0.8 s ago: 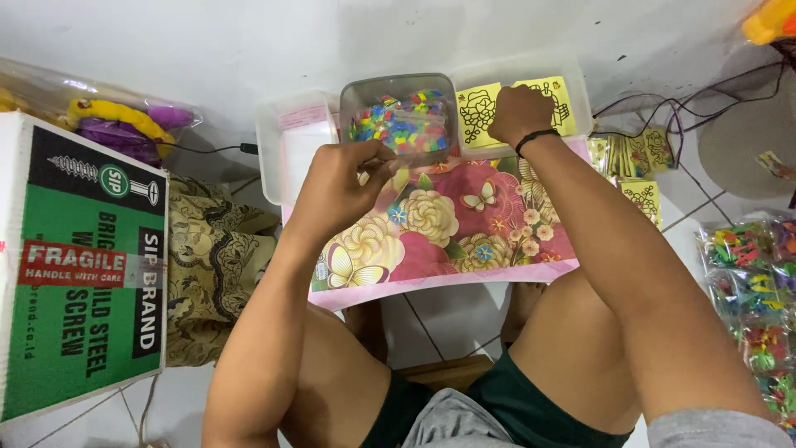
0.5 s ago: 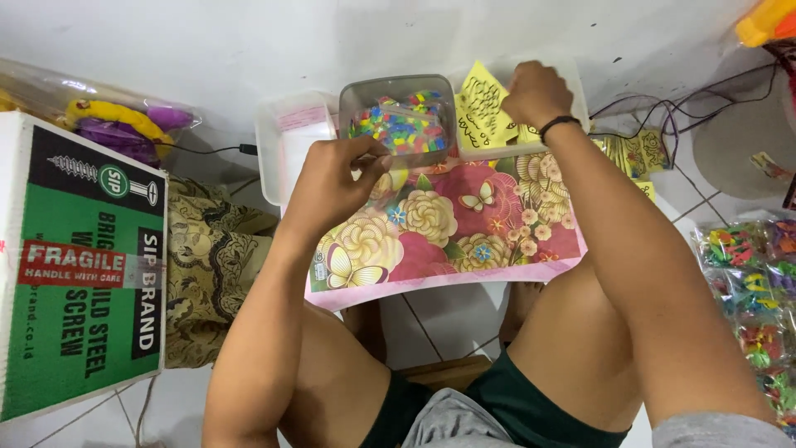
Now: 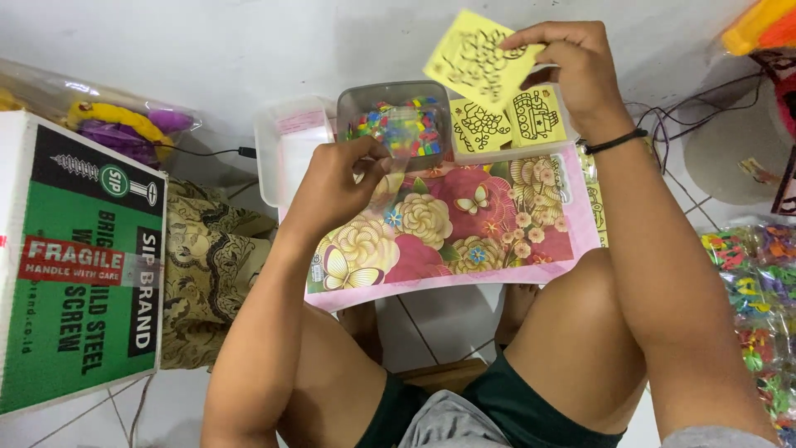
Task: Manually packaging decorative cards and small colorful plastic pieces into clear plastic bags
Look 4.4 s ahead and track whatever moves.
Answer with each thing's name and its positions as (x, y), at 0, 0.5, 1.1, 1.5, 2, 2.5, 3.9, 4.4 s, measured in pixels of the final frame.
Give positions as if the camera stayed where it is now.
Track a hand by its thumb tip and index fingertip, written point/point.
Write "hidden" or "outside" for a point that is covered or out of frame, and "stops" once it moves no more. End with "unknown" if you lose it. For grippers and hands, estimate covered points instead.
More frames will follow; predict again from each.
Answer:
yellow card with flower drawing: (481, 59) (478, 52) (462, 58) (464, 46) (478, 73) (450, 115) (402, 177) (392, 190)
small clear plastic bag: (387, 182) (399, 171) (407, 168) (411, 144) (413, 155) (405, 169) (402, 159) (398, 164)
left hand: (384, 166)/(384, 163) (392, 173)/(390, 172) (397, 176)/(394, 171) (398, 171)/(392, 173) (400, 175)/(394, 175) (401, 178)/(397, 177) (394, 159)/(397, 156) (395, 152)/(390, 147)
right hand: (541, 59)/(506, 43) (505, 43)/(510, 50) (495, 68)/(489, 54) (501, 50)/(513, 59) (503, 68)/outside (474, 107)/(467, 62) (421, 129)/(410, 136) (430, 165)/(406, 142)

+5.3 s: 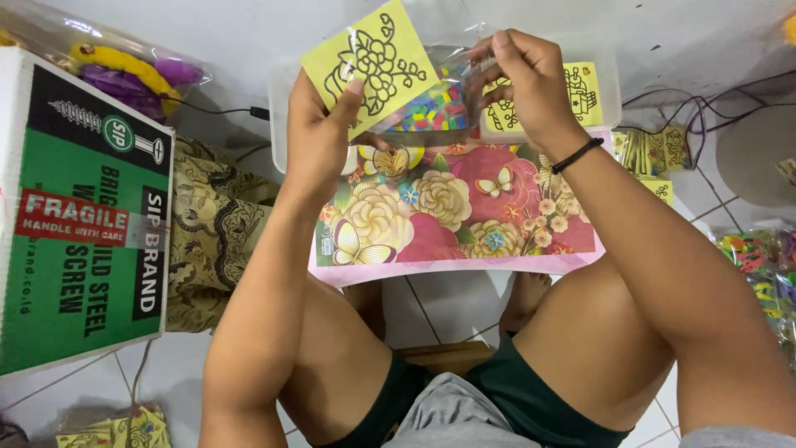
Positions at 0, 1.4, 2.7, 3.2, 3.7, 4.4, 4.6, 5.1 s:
yellow card with flower drawing: (369, 68) (386, 90) (422, 110) (419, 109) (420, 110) (431, 125) (437, 123) (439, 120)
small clear plastic bag: (400, 62) (407, 84) (446, 106) (449, 104) (447, 103) (460, 120) (463, 116) (470, 113)
strip of colorful plastic pieces: hidden hidden (500, 104) (493, 100) (446, 105) (436, 118) (430, 114) (426, 109)
left hand: (356, 82)/(354, 67) (374, 101)/(375, 88) (400, 116)/(407, 99) (399, 115)/(405, 96) (403, 120)/(409, 102) (415, 130)/(418, 116) (421, 133)/(423, 124) (401, 110)/(423, 117)
right hand: (496, 38)/(471, 53) (448, 123)/(450, 101) (510, 106)/(498, 91) (511, 98)/(511, 86) (463, 108)/(470, 67) (469, 131)/(457, 117) (459, 128)/(465, 121) (472, 115)/(467, 100)

